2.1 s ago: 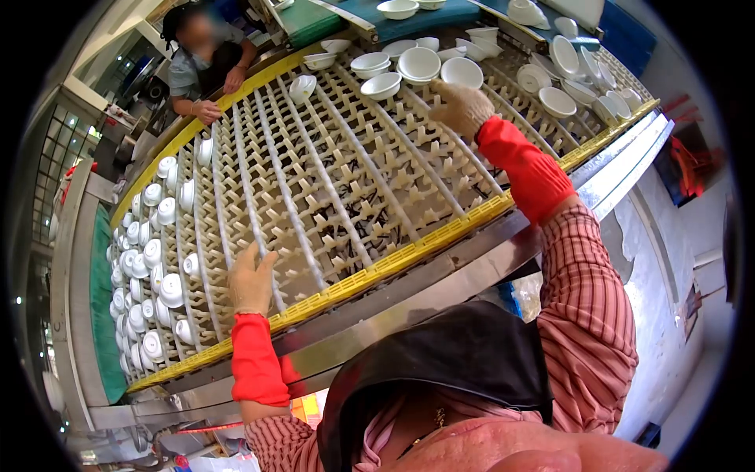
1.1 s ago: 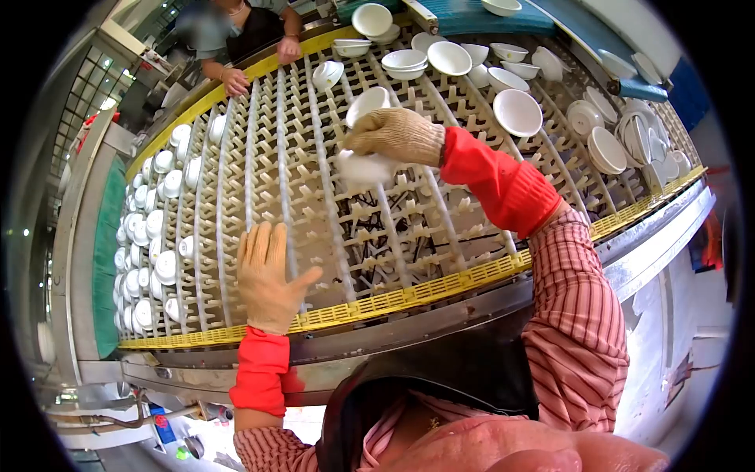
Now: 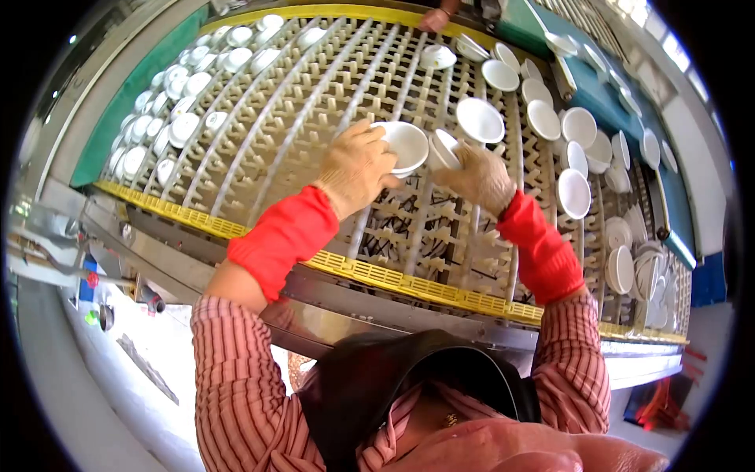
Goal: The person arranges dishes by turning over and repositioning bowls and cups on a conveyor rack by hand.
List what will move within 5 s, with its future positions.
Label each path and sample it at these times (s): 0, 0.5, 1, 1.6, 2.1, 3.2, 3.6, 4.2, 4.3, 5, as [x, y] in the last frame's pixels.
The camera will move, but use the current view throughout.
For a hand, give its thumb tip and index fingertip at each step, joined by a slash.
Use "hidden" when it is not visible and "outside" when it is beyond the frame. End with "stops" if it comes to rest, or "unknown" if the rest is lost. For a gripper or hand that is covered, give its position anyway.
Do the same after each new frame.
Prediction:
white bowl: [401, 146] [312, 168] [242, 164] stops
white bowl: hidden [360, 183] [360, 183] [358, 178] hidden [276, 183] stops
white bowl: [444, 151] [421, 271] [402, 245] [402, 245] [402, 245] [389, 212] [371, 211] stops
white bowl: hidden hidden [356, 104] [321, 121] stops
white bowl: [480, 119] [480, 119] [480, 119] [467, 106] [466, 134] [343, 160] stops
white bowl: hidden hidden hidden hidden hidden [550, 179] [413, 143] stops
white bowl: hidden hidden hidden hidden hidden [572, 160] [572, 160] [572, 160] [573, 163] [473, 126]
white bowl: hidden hidden hidden hidden hidden hidden [650, 270] [650, 270] [652, 264] [595, 275]
left hand: [394, 187]/[392, 161] [308, 126]/[307, 131] [308, 205]/[301, 173] [347, 207]/[344, 199] [319, 168]/[307, 150] [397, 178]/[389, 174] [384, 184]/[369, 163] [575, 207]/[568, 179] [578, 200]/[570, 176] [488, 90]/[466, 96]
right hand: [435, 175]/[453, 169] [417, 274]/[432, 265] [357, 137]/[357, 108] [458, 119]/[471, 101] [473, 133]/[465, 110] [553, 188]/[555, 161] [483, 149]/[479, 159] [633, 260]/[641, 264] [632, 260]/[639, 265] [593, 259]/[584, 262]

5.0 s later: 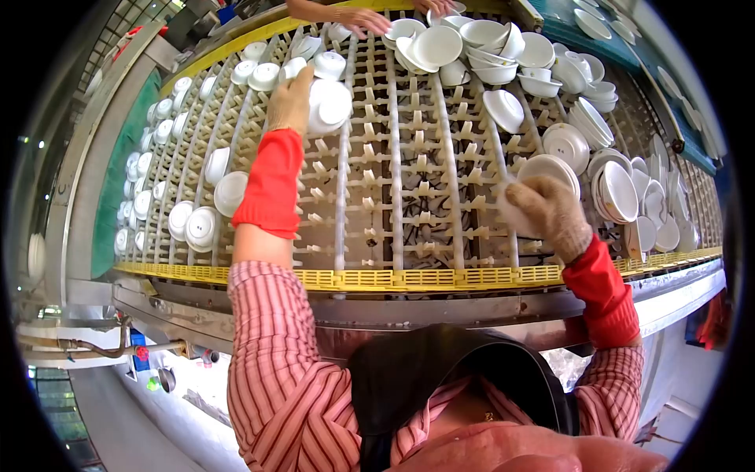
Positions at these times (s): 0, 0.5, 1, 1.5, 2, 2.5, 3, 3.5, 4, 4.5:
white bowl: [519, 206] [388, 134] [375, 134] stops
white bowl: hidden [385, 190] [412, 199] [307, 207] stops
white bowl: [550, 177] [550, 177] [550, 177] [512, 175] [432, 148] stops
white bowl: hidden hidden hidden [551, 194] [551, 194] [557, 188] [360, 195] stops
white bowl: hidden hidden hidden hidden [563, 146] [563, 146] [550, 187] [502, 180] [438, 103] [438, 103]
white bowl: hidden hidden hidden hidden hidden hidden hidden [584, 219] [584, 219] [567, 201]
left hand: [310, 69]/[308, 83] [352, 184]/[354, 152] [394, 231]/[399, 203] [303, 170]/[289, 169] [450, 229]/[445, 181] [553, 223]/[549, 208] [358, 201]/[333, 189] [503, 263]/[496, 217] [502, 287]/[508, 248] [530, 267]/[517, 248]
right hand: [507, 187]/[513, 194] [396, 121]/[389, 94] [497, 172]/[508, 138] [522, 160]/[517, 124] [564, 118]/[579, 105] [576, 124]/[582, 124] [550, 184]/[543, 168] [513, 173]/[487, 154] [485, 93]/[475, 81] [554, 214]/[548, 196]

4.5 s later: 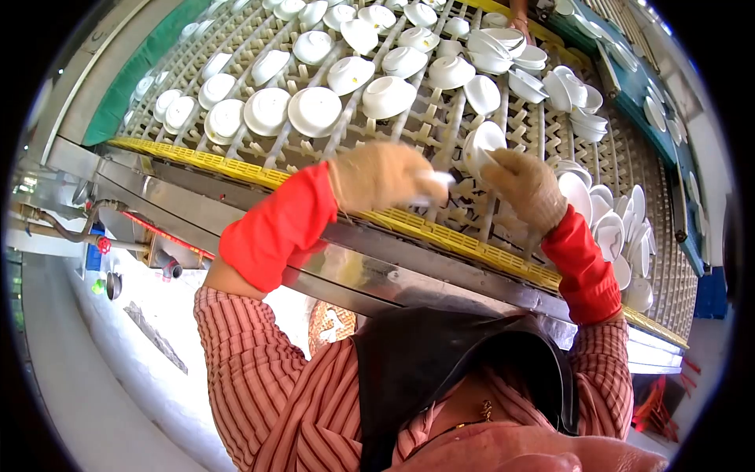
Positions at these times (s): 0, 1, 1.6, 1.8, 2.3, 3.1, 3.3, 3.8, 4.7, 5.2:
white bowl: [434, 183] [482, 196] stops
white bowl: [484, 150] [446, 121] [446, 121] hidden hidden hidden hidden hidden hidden hidden
white bowl: hidden [507, 149] [295, 68] [295, 68] hidden hidden hidden hidden hidden hidden
white bowl: [573, 195] [573, 178] [531, 170] [450, 129] [494, 95] stops
white bowl: hidden hidden hidden hidden [571, 202] [513, 139] [497, 125] [491, 133] stops
small white cup: hidden hidden hidden hidden hidden [600, 227] [607, 161] [533, 135] stops
white bowl: hidden hidden hidden hidden hidden [581, 208] [581, 208] [571, 199] [476, 197] [476, 197]
white bowl: hidden hidden hidden hidden hidden hidden [619, 248] [614, 238] [604, 150] [561, 151]
left hand: [433, 211]/[430, 194] [495, 164]/[494, 150] [289, 83]/[271, 89] [296, 81]/[277, 83] [504, 152]/[497, 114] [522, 127]/[518, 107] [507, 131]/[491, 106] [554, 228]/[577, 215] [570, 220]/[575, 184] [579, 276]/[600, 263]
right hand: [481, 178]/[484, 165] [549, 203]/[561, 165] [542, 167]/[550, 124] [486, 137]/[489, 111] [599, 220]/[614, 194] [618, 234]/[622, 219] [627, 179]/[642, 156] [604, 232]/[615, 209] [624, 169]/[636, 147] [589, 217]/[606, 191]

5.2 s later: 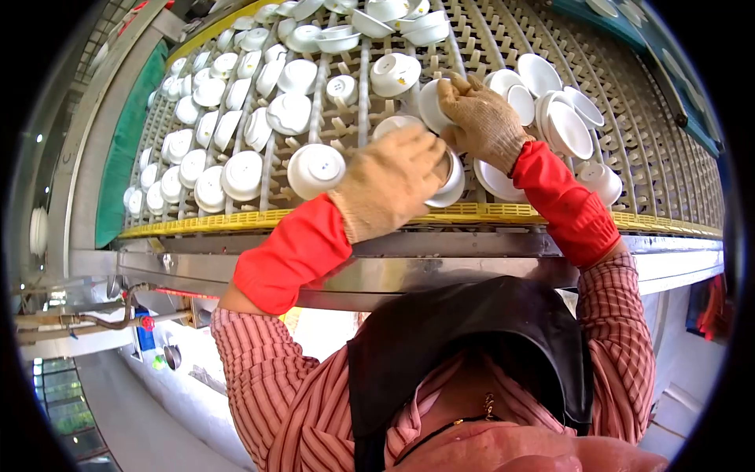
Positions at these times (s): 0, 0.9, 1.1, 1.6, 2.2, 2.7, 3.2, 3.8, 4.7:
white bowl: [444, 178] [364, 174] [406, 187] [251, 152] [267, 164] [278, 139] hidden hidden hidden
white bowl: [438, 106] [400, 136] stops
white cup with brown rim: hidden hidden hidden [400, 169] [400, 169] [400, 169] [400, 169] [400, 169] [420, 176]
white bowl: hidden hidden hidden hidden [566, 152] [566, 152] [573, 144] [457, 41] [448, 62]
white bowl: hidden hidden hidden hidden hidden [589, 92] [589, 92] [582, 85] [574, 78]
left hand: [426, 195]/[442, 166] [339, 147]/[342, 125] [387, 148]/[388, 140] [211, 139]/[216, 134] [229, 157]/[224, 164] [291, 136]/[263, 128] [300, 142]/[260, 137] [293, 150]/[286, 139] [442, 158]/[412, 139]
right hand: [445, 121]/[445, 80] [416, 120]/[413, 96] [440, 137]/[441, 115] [446, 101]/[443, 64] [572, 96]/[571, 79] [568, 177]/[566, 128] [560, 167]/[559, 132] [503, 41]/[498, 18] [580, 84]/[583, 67]

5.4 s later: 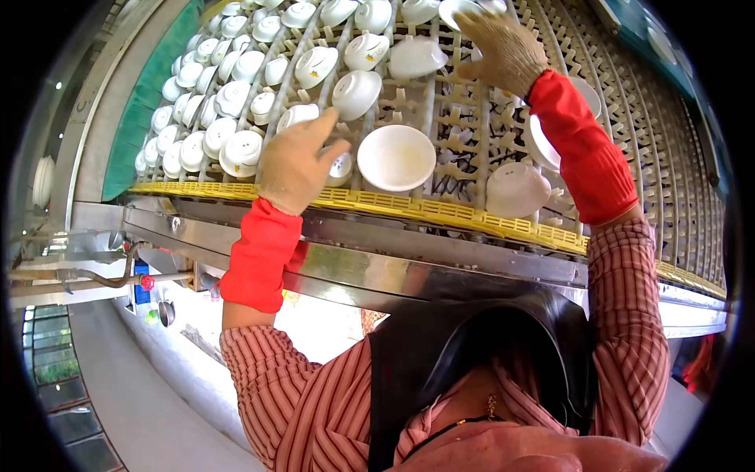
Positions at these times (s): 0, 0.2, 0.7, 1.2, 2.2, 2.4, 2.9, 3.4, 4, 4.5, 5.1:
white bowl: [396, 158] [401, 157] [387, 131] [385, 131] stops
white bowl: [416, 58] [413, 81] [413, 81] [413, 81] [413, 81] [413, 81] [413, 81] [413, 81] hidden hidden hidden
white bowl: hidden hidden [490, 58] [475, 94] [469, 32] hidden hidden hidden hidden hidden hidden
small white cup: hidden hidden hidden hidden [464, 140] [452, 166] [442, 170] stops
white bowl: hidden hidden hidden hidden [507, 57] [488, 44] [467, 80] stops
white bowl: [518, 190] [518, 190] [518, 190] [518, 190] [518, 190] [518, 190] [532, 204] [538, 207] [547, 210] [547, 210] [532, 202]
white bowl: hidden [580, 98] [580, 98] [580, 98] [580, 98] [580, 98] [580, 97] [513, 83] stops
white bowl: hidden [567, 177] [567, 177] [567, 177] [567, 177] [567, 177] [567, 177] [573, 178] [544, 140] [453, 121] [451, 122]
white bowl: hidden hidden hidden hidden hidden hidden hidden hidden [575, 187] [564, 168] [564, 116]
left hand: [342, 147]/[335, 119] [375, 178]/[397, 149] [372, 123]/[356, 107] [461, 163]/[448, 114] [475, 163]/[470, 145] [463, 120]/[467, 136] [542, 243]/[549, 173] [566, 216]/[569, 195] [566, 139]/[558, 129] [510, 168]/[484, 132] [544, 199]/[517, 153]
right hand: [463, 50]/[448, 3] [490, 80]/[492, 38] [509, 91]/[513, 85] [476, 100]/[468, 55] [503, 76]/[503, 65] [509, 34]/[492, 26] [571, 127]/[579, 108] [563, 104]/[559, 95] [606, 229]/[598, 150] [584, 210]/[579, 179] [634, 151]/[621, 136]

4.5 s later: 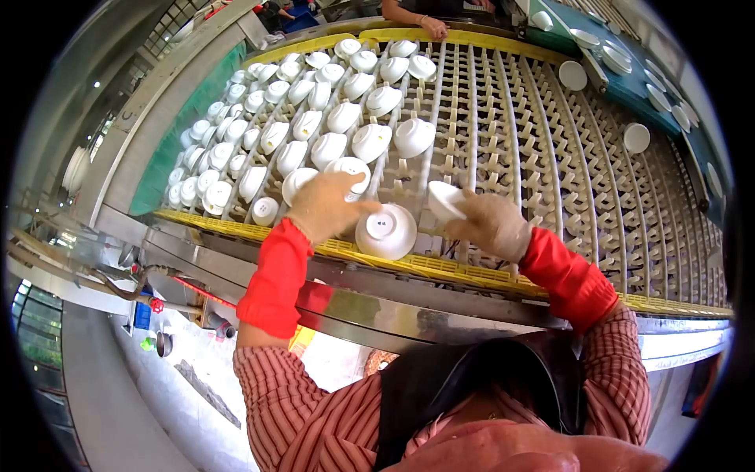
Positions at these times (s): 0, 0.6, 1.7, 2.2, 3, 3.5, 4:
white bowl: [386, 231] [395, 232] [380, 214] stops
white bowl: [446, 202] [455, 155] stops
white bowl: hidden hidden [610, 137] [610, 137] [620, 138] [616, 160] [633, 258]
left hand: [371, 205]/[360, 180] [405, 228]/[388, 194] [484, 229]/[472, 200] [490, 225]/[473, 197] [503, 224]/[486, 198] [553, 226]/[550, 187] [614, 260]/[625, 234]
right hand: [452, 234]/[454, 209] [517, 167]/[505, 157] [631, 229]/[626, 232] [636, 229]/[633, 231] [620, 154]/[627, 135] [610, 181]/[610, 177] [673, 203]/[679, 198]

